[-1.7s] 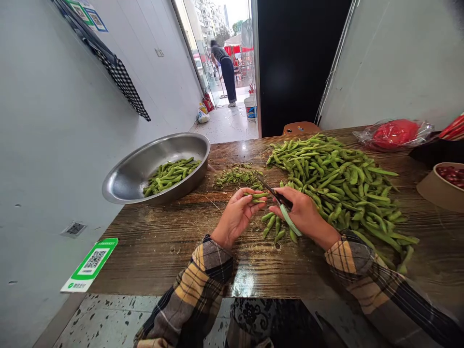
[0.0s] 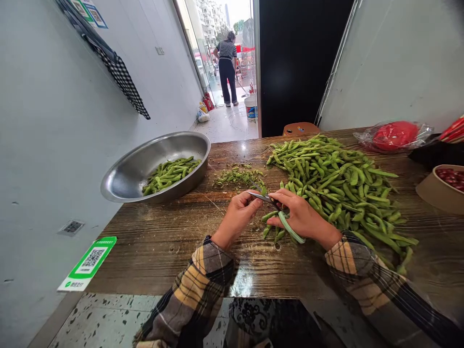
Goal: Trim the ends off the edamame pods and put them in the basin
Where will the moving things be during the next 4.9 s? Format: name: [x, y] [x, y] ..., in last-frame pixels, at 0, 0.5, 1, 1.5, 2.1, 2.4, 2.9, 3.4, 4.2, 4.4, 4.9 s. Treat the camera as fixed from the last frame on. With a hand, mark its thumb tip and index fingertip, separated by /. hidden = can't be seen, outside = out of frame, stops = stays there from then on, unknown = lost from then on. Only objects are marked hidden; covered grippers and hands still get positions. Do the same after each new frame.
scissors with mint green handles: [277, 206] [281, 207] [286, 198] [287, 198] [278, 206] [279, 208] [281, 210] [283, 213] [280, 213] [280, 211] [281, 205]
green edamame pod: hidden [268, 217] [273, 213] [258, 188] [255, 196] [250, 200] [255, 211] [254, 212] [255, 216] [256, 216] [251, 192]
left hand: [265, 200]/[265, 201] [262, 201]/[264, 201] [268, 218]/[267, 219] [259, 196]/[252, 197] [265, 200]/[263, 202] [264, 200]/[262, 204] [263, 203]/[259, 207] [263, 206]/[257, 208] [263, 209]/[263, 210] [264, 208]/[265, 208] [249, 192]/[245, 192]
right hand: [269, 221]/[265, 201] [274, 217]/[270, 201] [276, 205]/[276, 191] [275, 206]/[276, 188] [269, 217]/[267, 200] [272, 217]/[267, 202] [272, 220]/[268, 206] [271, 224]/[268, 212] [273, 233]/[266, 209] [272, 228]/[267, 206] [271, 216]/[269, 197]

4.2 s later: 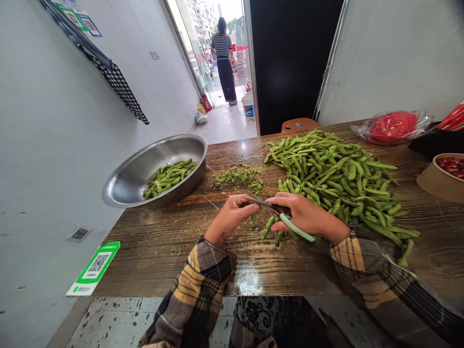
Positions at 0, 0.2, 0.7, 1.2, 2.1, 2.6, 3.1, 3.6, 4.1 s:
scissors with mint green handles: [278, 211] [278, 209] [279, 203] [278, 200] [284, 195] [284, 194] [281, 200] [279, 206] [278, 206]
green edamame pod: [253, 215] [254, 214] [247, 191] [252, 194] [244, 216] hidden hidden hidden hidden
green edamame pod: hidden hidden [268, 226] [268, 226] [268, 226] [274, 219] [255, 199] [245, 203] [247, 204]
left hand: [261, 207]/[262, 208] [261, 207]/[263, 206] [246, 192]/[242, 192] [251, 195]/[247, 195] [259, 198]/[251, 202] [270, 226]/[270, 226] [258, 199]/[257, 201] [259, 202]/[260, 200] [262, 204]/[260, 203]
right hand: [272, 231]/[264, 207] [271, 226]/[265, 205] [269, 214]/[267, 195] [269, 214]/[267, 193] [272, 203]/[273, 187] [273, 201]/[273, 187] [271, 211]/[269, 193] [271, 219]/[266, 200] [271, 216]/[268, 201]

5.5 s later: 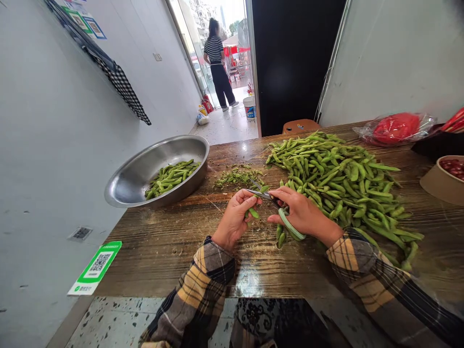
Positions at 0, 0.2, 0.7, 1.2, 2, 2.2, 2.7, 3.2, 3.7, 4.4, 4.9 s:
scissors with mint green handles: [279, 205] [279, 205] [285, 194] [285, 193] [298, 182] [297, 181] [295, 186] [286, 197] [278, 205] [280, 209] [280, 203]
green edamame pod: [254, 213] [254, 214] [244, 204] [161, 146] hidden hidden hidden hidden hidden hidden hidden
green edamame pod: hidden hidden hidden hidden hidden hidden [273, 207] [254, 192] hidden hidden [252, 194]
left hand: [259, 198]/[255, 199] [260, 199]/[256, 199] [247, 192]/[245, 191] [172, 150]/[169, 145] [295, 235]/[304, 234] [291, 232]/[293, 231] [278, 217]/[267, 218] [257, 196]/[260, 196] [262, 203]/[261, 209] [260, 205]/[255, 212] [252, 197]/[247, 195]
right hand: [269, 219]/[267, 196] [269, 216]/[267, 199] [274, 201]/[275, 189] [276, 199]/[276, 186] [287, 184]/[285, 174] [286, 185]/[284, 175] [283, 190]/[282, 181] [275, 204]/[275, 188] [271, 219]/[266, 197] [274, 219]/[270, 206] [272, 215]/[269, 197]

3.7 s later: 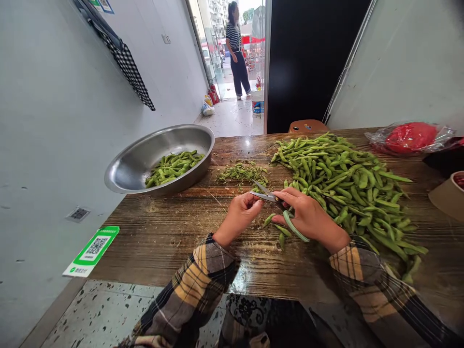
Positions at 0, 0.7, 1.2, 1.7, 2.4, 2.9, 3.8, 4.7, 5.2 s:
scissors with mint green handles: [281, 205] [283, 209] [283, 203] [281, 207] [291, 196] [289, 197] [281, 209] [281, 205] [287, 198]
green edamame pod: [269, 219] [269, 219] [269, 219] [269, 219] [269, 219] [272, 211] hidden hidden [250, 199]
left hand: [265, 202]/[264, 208] [263, 203]/[258, 210] [257, 195]/[251, 193] [266, 202]/[262, 201] [270, 210]/[265, 214] [270, 215]/[266, 215] [269, 203]/[269, 202] [264, 198]/[259, 199] [255, 190]/[252, 194]
right hand: [274, 218]/[270, 196] [276, 219]/[273, 205] [275, 214]/[273, 196] [272, 217]/[270, 202] [282, 202]/[281, 187] [280, 204]/[280, 190] [272, 221]/[270, 204] [272, 218]/[270, 198] [276, 207]/[277, 191]

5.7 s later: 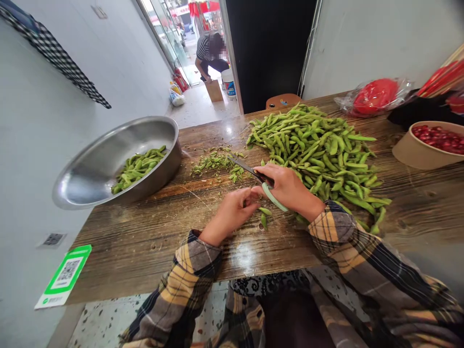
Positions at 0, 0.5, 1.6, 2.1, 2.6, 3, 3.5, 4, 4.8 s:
scissors with mint green handles: [262, 180] [263, 178] [262, 179] [257, 189] [259, 191] [260, 191] [259, 184] [257, 190] [264, 178]
green edamame pod: [265, 211] [261, 210] [246, 191] hidden hidden hidden [226, 179] hidden hidden
left hand: [260, 205]/[260, 205] [257, 213]/[261, 213] [249, 195]/[249, 194] [240, 186]/[243, 186] [242, 189]/[244, 189] [242, 189]/[242, 189] [226, 181]/[223, 180] [239, 186]/[236, 186] [266, 225]/[273, 225]
right hand: [254, 188]/[252, 173] [254, 188]/[252, 174] [253, 188]/[252, 174] [252, 204]/[245, 184] [253, 203]/[247, 188] [255, 202]/[250, 189] [253, 199]/[248, 178] [249, 202]/[246, 186] [255, 188]/[253, 174]

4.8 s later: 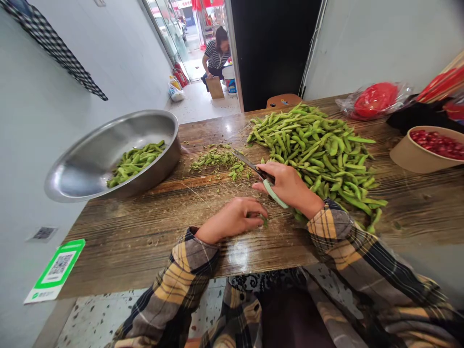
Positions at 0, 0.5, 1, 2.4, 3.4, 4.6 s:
scissors with mint green handles: [263, 177] [262, 178] [255, 187] [255, 187] [277, 163] [293, 151]
green edamame pod: [264, 221] [244, 203] [225, 186] hidden hidden hidden
left hand: [265, 223]/[271, 224] [243, 185]/[241, 186] [238, 183]/[237, 181] [236, 183]/[232, 183] [196, 161]/[198, 164] [248, 175]/[248, 162]
right hand: [255, 186]/[253, 172] [253, 188]/[252, 172] [248, 206]/[243, 185] [248, 201]/[245, 185] [263, 167]/[264, 154] [279, 149]/[278, 142]

